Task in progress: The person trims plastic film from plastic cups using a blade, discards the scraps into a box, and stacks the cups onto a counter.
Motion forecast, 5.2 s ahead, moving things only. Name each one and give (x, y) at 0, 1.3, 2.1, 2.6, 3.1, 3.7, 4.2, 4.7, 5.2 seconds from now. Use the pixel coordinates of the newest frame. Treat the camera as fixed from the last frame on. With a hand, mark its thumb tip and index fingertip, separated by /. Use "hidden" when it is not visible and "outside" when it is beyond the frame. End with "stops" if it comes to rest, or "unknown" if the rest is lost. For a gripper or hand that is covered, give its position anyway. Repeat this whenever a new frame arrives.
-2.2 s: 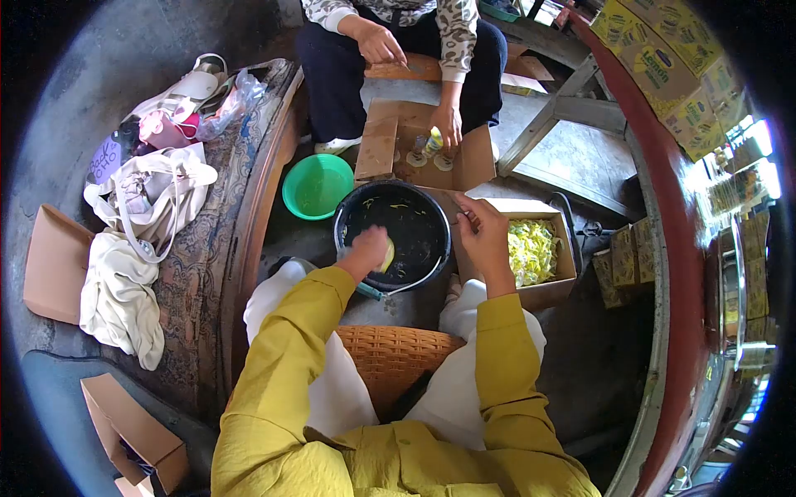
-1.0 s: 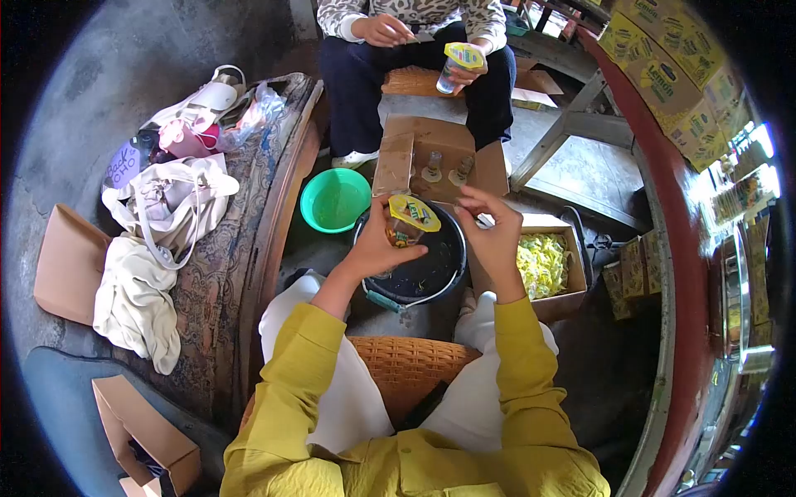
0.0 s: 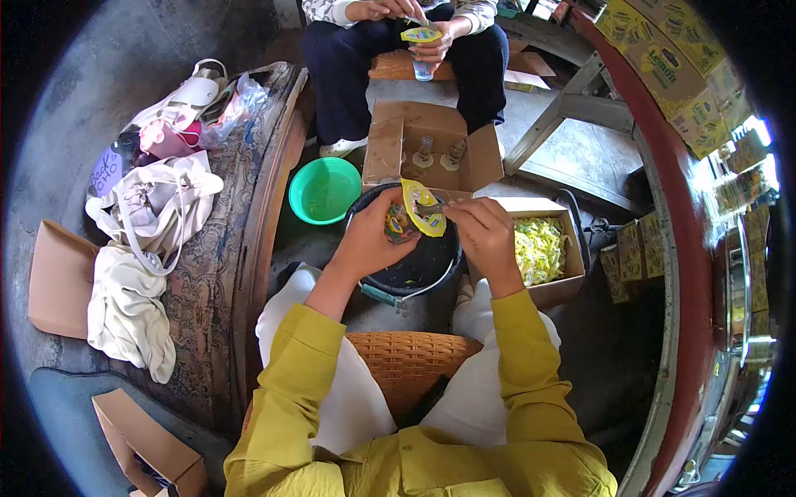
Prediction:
clear plastic cup with yellow rim: (410, 215) (419, 231) (415, 225) (420, 228) (415, 255) (421, 225) (422, 232) (421, 240) (422, 225)
small metal blade: (434, 209) (446, 219) (452, 214) (447, 220) (441, 228) (453, 216) (445, 215) (444, 220) (443, 210)
yellow printed film lid: (423, 207) (429, 220) (427, 207) (429, 217) (432, 232) (431, 213) (431, 220) (440, 210) (448, 200)
left hand: (418, 239)/(405, 191) (426, 266)/(426, 221) (414, 249)/(415, 204) (428, 263)/(425, 217) (420, 288)/(435, 259) (424, 254)/(422, 210) (430, 264)/(431, 225) (430, 274)/(439, 239) (426, 252)/(425, 207)
right hand: (459, 219)/(453, 211) (460, 215)/(467, 185) (464, 210)/(468, 179) (459, 218)/(459, 186) (456, 225)/(457, 196) (464, 213)/(467, 181) (462, 218)/(464, 186) (464, 221)/(466, 188) (474, 220)/(474, 187)

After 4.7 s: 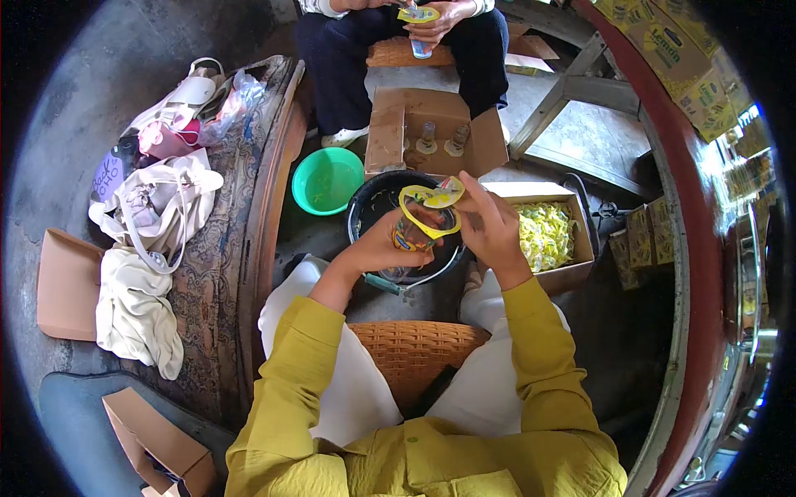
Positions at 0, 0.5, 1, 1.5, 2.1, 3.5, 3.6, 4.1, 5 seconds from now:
clear plastic cup with yellow rim: (419, 227) (420, 212) (419, 216) (424, 221) (416, 252) (411, 240) (415, 238) (422, 193) (391, 182)
small metal blade: (442, 206) (441, 196) (438, 199) (442, 210) (444, 218) hidden hidden (533, 154) (452, 178)
left hand: (429, 262)/(438, 227) (425, 240)/(423, 194) (421, 244)/(418, 199) (421, 256)/(431, 210) (406, 265)/(444, 252) (382, 228)/(441, 249) (390, 231)/(449, 246) (421, 209)/(422, 171) (420, 208)/(369, 159)
right hand: (463, 207)/(462, 172) (474, 206)/(472, 171) (473, 199)/(474, 179) (468, 208)/(469, 183) (461, 222)/(448, 197) (574, 219)/(588, 198) (573, 214)/(587, 194) (523, 175)/(536, 160) (449, 195)/(459, 181)

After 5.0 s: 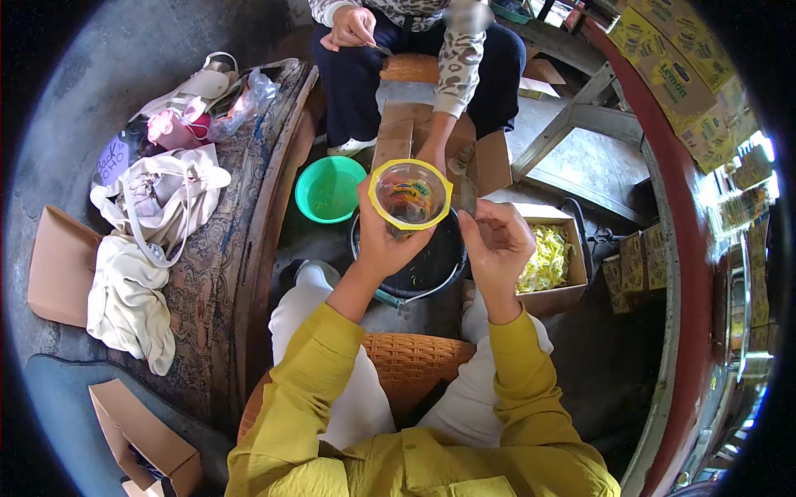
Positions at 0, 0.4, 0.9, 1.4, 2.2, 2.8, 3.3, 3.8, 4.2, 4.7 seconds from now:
clear plastic cup with yellow rim: (408, 198) (424, 205) (430, 233) (428, 237) (420, 245) (413, 247) (418, 257) (421, 238) (411, 193) (351, 233)
small metal blade: (468, 199) (493, 204) (451, 213) (447, 219) (435, 229) (445, 228) (444, 229) (478, 215) (475, 189) (522, 253)
left hand: (433, 225)/(388, 173) (428, 235)/(414, 179) (414, 238)/(437, 200) (413, 241)/(439, 207) (430, 268)/(438, 219) (417, 261)/(426, 220) (419, 259)/(440, 231) (427, 254)/(436, 222) (424, 207)/(399, 171) (354, 252)/(328, 203)
right hand: (463, 216)/(475, 203) (493, 204)/(496, 196) (482, 227)/(477, 214) (473, 233)/(468, 217) (460, 240)/(454, 226) (469, 224)/(473, 196) (461, 227)/(460, 205) (481, 216)/(479, 207) (472, 207)/(477, 200) (507, 264)/(523, 259)

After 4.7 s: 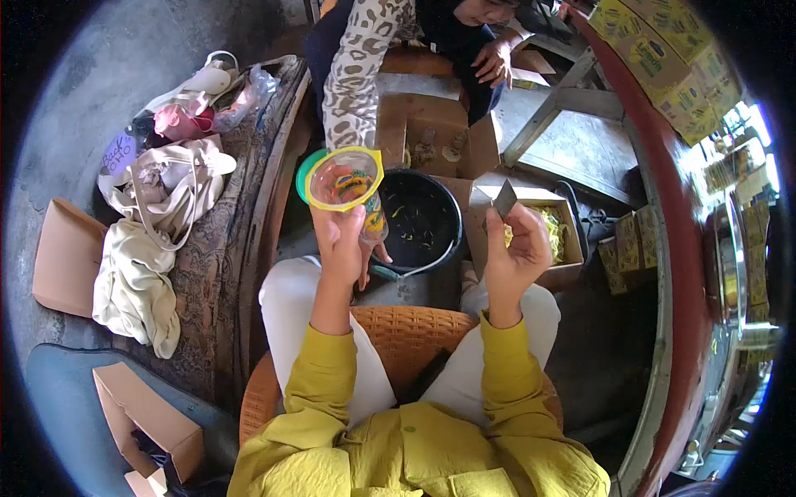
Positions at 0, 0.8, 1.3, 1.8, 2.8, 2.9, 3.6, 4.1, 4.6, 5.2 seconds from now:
clear plastic cup with yellow rim: (351, 189) (376, 226) (394, 237) (400, 245) (400, 250) (403, 250) (413, 252) (415, 254) (405, 251) (404, 249)
small metal blade: (504, 201) (453, 237) (439, 249) (447, 256) (452, 256) (454, 254) (461, 243) (463, 242) (451, 253) (447, 256)
left hand: (354, 205)/(330, 165) (402, 254)/(355, 201) (424, 256)/(372, 212) (434, 269)/(371, 229) (435, 277)/(371, 233) (436, 278)/(372, 233) (438, 278)/(387, 232) (433, 288)/(395, 232) (423, 276)/(384, 224) (428, 278)/(385, 224)
right hand: (491, 213)/(505, 206) (446, 252)/(458, 240) (435, 258)/(443, 245) (441, 261)/(451, 253) (444, 269)/(455, 264) (443, 267)/(455, 263) (454, 255)/(463, 249) (454, 255)/(465, 245) (447, 268)/(455, 261) (444, 271)/(450, 262)

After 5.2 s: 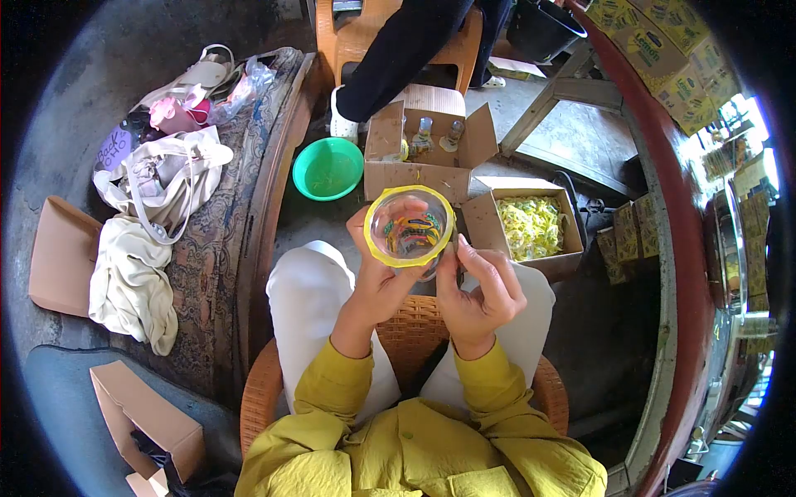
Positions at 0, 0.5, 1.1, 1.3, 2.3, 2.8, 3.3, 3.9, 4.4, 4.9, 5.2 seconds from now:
clear plastic cup with yellow rim: (410, 230) (426, 235) (420, 235) (422, 235) (423, 237) (427, 238) (429, 242) (419, 237) (419, 242) (424, 238) (423, 231)
small metal blade: (455, 236) (474, 218) (466, 228) (469, 227) (467, 232) (475, 227) (477, 224) (466, 228) (467, 228) (480, 228) (468, 230)
left hand: (435, 259)/(390, 204) (446, 264)/(404, 213) (438, 261)/(401, 206) (440, 263)/(404, 210) (434, 264)/(410, 208) (443, 271)/(417, 213) (442, 275)/(417, 217) (449, 270)/(416, 208) (447, 278)/(415, 213) (442, 267)/(422, 208) (442, 259)/(419, 199)
right hand: (452, 252)/(459, 241) (464, 237)/(475, 228) (457, 246)/(468, 234) (458, 242)/(471, 233) (460, 244)/(472, 237) (466, 239)/(477, 234) (468, 240)/(478, 230) (462, 245)/(471, 234) (459, 244)/(470, 233) (471, 245)/(485, 233) (460, 248)/(472, 238)

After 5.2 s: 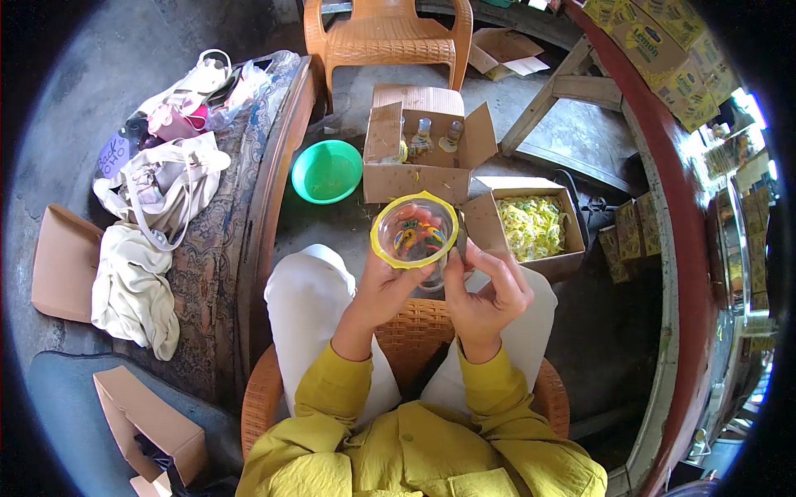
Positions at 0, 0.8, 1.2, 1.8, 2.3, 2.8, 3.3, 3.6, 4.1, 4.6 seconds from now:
clear plastic cup with yellow rim: (417, 237) (428, 253) (419, 251) (417, 250) (421, 256) (411, 242) (423, 242) (424, 243) (425, 242) (418, 239)
left hand: (436, 266)/(412, 205) (438, 291)/(428, 225) (444, 290)/(425, 223) (441, 287)/(422, 221) (441, 293)/(430, 230) (432, 273)/(408, 213) (439, 277)/(420, 216) (440, 278)/(426, 219) (434, 270)/(427, 215) (440, 274)/(423, 217)
right hand: (455, 254)/(466, 244) (468, 248)/(477, 235) (462, 249)/(468, 231) (460, 250)/(464, 237) (462, 250)/(467, 235) (462, 255)/(470, 243) (462, 249)/(472, 239) (467, 245)/(476, 235) (468, 246)/(476, 232) (461, 248)/(469, 236)

